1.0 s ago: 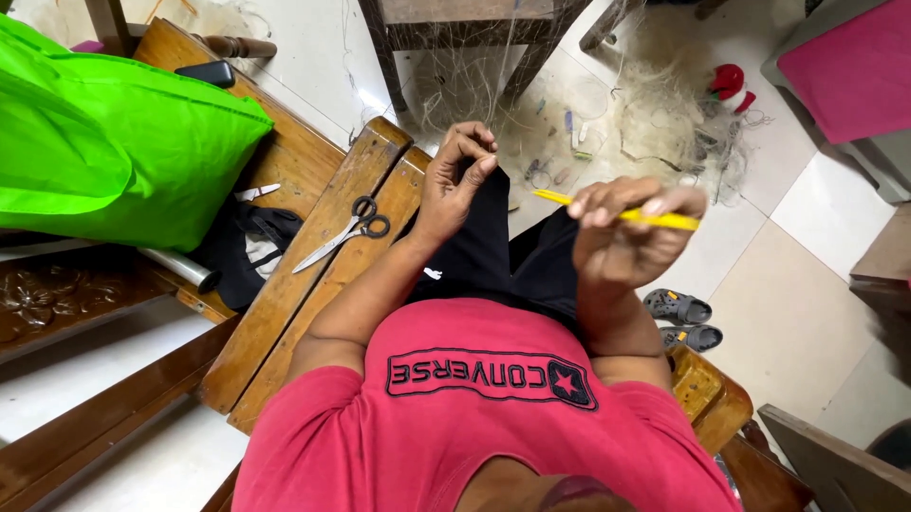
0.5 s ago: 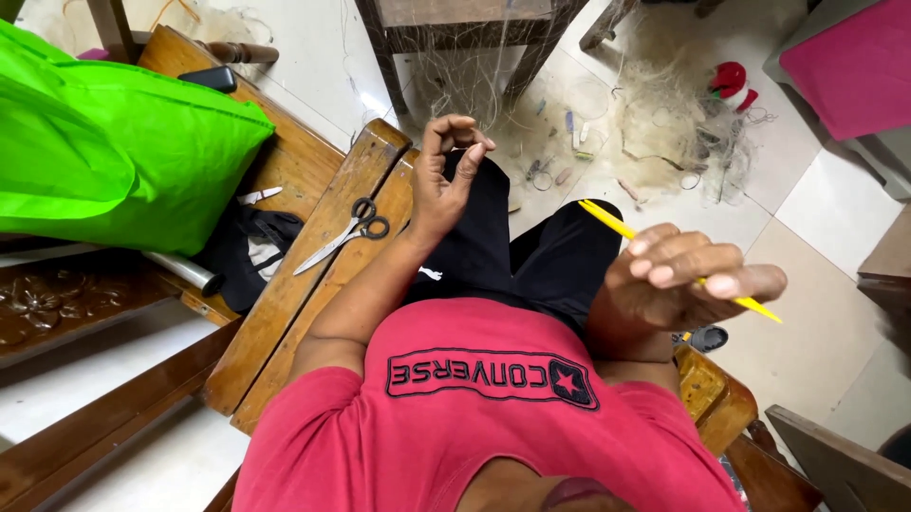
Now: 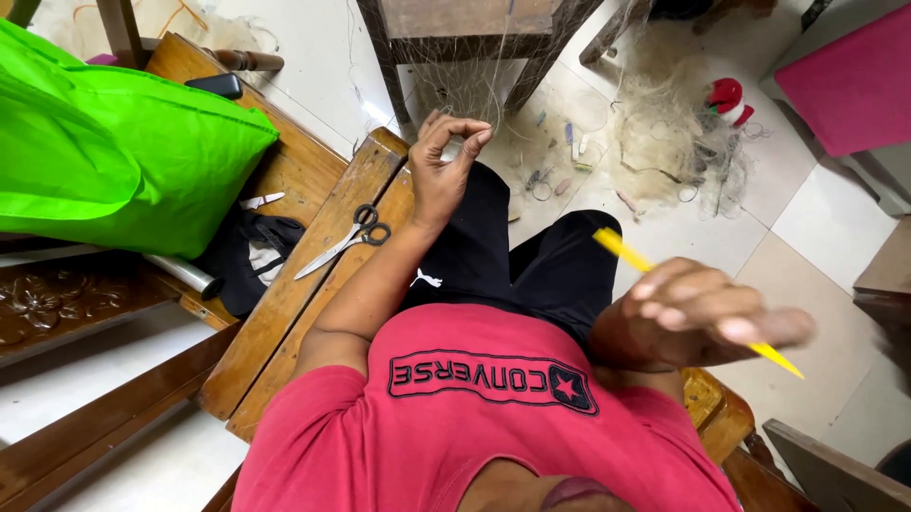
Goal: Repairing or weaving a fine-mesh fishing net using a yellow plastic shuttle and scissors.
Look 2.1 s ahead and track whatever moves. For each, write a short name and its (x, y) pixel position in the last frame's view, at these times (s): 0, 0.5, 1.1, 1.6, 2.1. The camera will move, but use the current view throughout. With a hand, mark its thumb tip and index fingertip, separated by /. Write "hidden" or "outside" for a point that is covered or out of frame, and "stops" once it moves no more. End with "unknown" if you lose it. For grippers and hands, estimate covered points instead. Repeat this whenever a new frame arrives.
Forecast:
yellow plastic netting shuttle: (697, 303) (563, 230) (568, 252) (579, 248) (578, 226)
fine-mesh translucent fishing net: (470, 85) (463, 78) (507, 71) (464, 79) (436, 89)
left hand: (489, 135)/(486, 131) (455, 124)/(445, 107) (505, 99)/(500, 34) (420, 112)/(421, 125) (401, 137)/(408, 144)
right hand: (709, 319)/(728, 326) (550, 238)/(545, 212) (557, 257)/(541, 238) (564, 253)/(546, 232) (565, 230)/(551, 203)

